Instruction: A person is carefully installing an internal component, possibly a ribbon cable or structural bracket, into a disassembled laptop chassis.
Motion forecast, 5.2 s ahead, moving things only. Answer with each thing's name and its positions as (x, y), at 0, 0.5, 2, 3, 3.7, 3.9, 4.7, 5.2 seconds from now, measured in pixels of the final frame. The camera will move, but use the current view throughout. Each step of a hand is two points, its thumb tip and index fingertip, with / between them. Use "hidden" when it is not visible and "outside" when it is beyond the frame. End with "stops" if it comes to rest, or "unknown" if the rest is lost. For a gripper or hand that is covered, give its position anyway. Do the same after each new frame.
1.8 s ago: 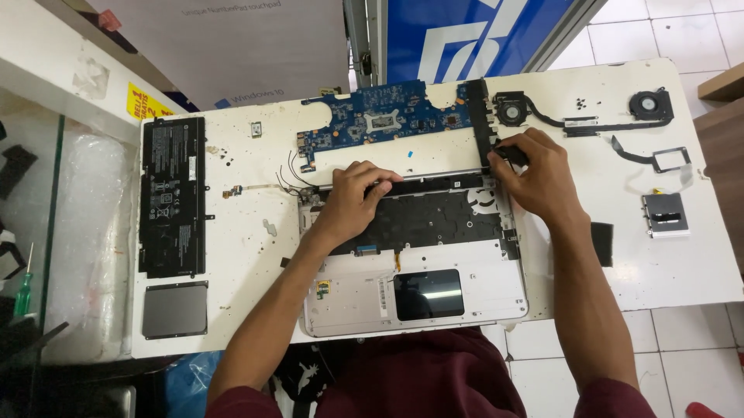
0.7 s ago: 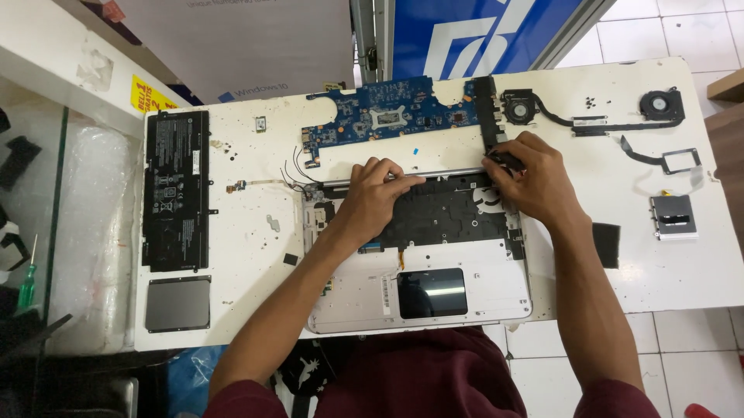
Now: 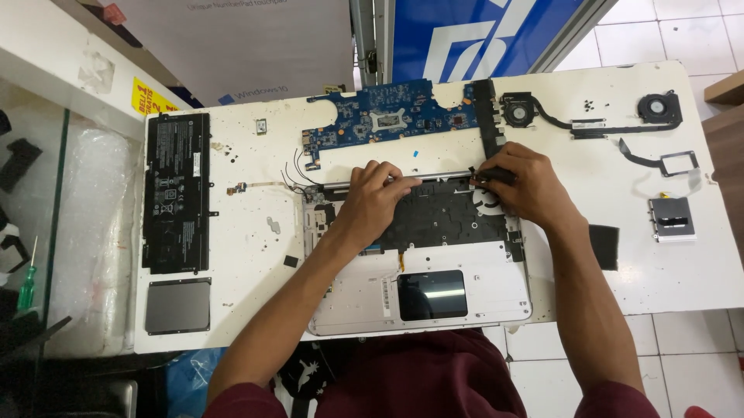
small black foam piece: (498, 175) (499, 176) (521, 171) (495, 159) (488, 159) (463, 184) (454, 172) (391, 203)
left hand: (409, 189)/(416, 185) (414, 192)/(413, 187) (396, 191)/(404, 196) (383, 189)/(388, 182) (394, 193)/(402, 198) (396, 192)/(403, 198) (377, 176)/(396, 171) (364, 169)/(385, 164)
right hand: (482, 180)/(476, 169) (486, 184)/(479, 170) (485, 172)/(488, 168) (481, 166)/(487, 139) (479, 156)/(479, 149) (457, 183)/(454, 177) (455, 177)/(449, 161) (400, 204)/(388, 202)

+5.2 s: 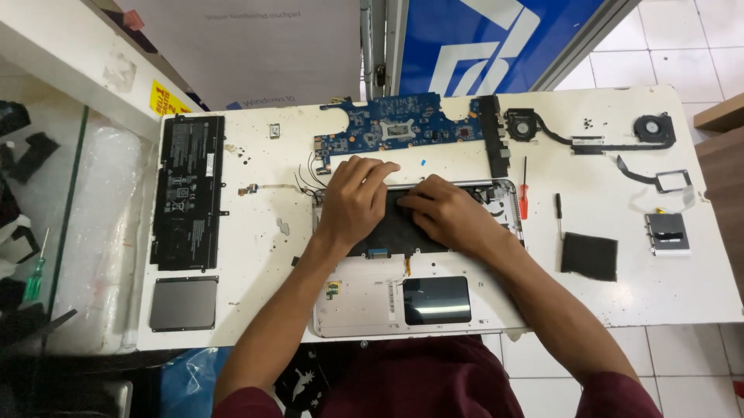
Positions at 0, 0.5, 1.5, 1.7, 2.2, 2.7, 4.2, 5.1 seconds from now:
small black foam piece: (403, 207) (405, 205) (400, 202) (415, 206) (415, 205) (408, 212) (398, 218) (388, 215)
left hand: (379, 173)/(399, 169) (380, 174)/(397, 171) (384, 192)/(392, 188) (387, 195)/(389, 190) (389, 196)/(390, 190) (386, 200)/(387, 195) (374, 197)/(376, 201) (371, 195)/(376, 200)
right hand: (411, 209)/(400, 206) (415, 206)/(402, 203) (409, 206)/(397, 197) (416, 203)/(409, 196) (418, 204)/(413, 198) (413, 208)/(406, 203) (403, 213)/(395, 213) (399, 212)/(386, 207)

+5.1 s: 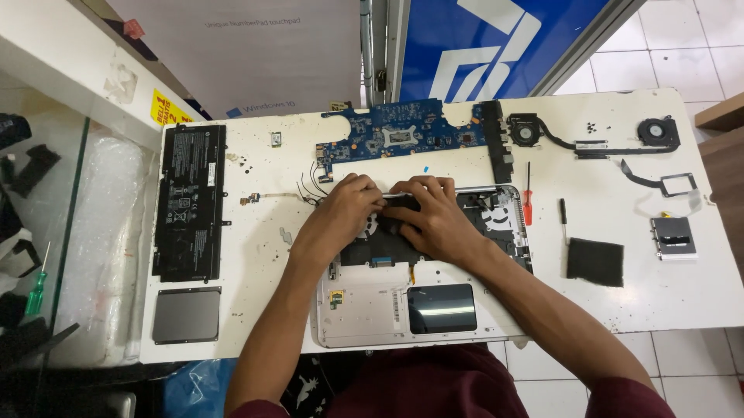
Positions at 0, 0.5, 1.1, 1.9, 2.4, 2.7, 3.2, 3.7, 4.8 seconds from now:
small black foam piece: (393, 223) (396, 218) (396, 220) (404, 222) (409, 219) (407, 217) (408, 215) (410, 215) (415, 220)
right hand: (403, 220)/(390, 215) (403, 213)/(393, 210) (406, 213)/(396, 214) (410, 216)/(404, 216) (414, 215)/(411, 214) (413, 211)/(405, 209) (417, 211)/(408, 209) (418, 211)/(410, 209) (418, 214)/(417, 218)

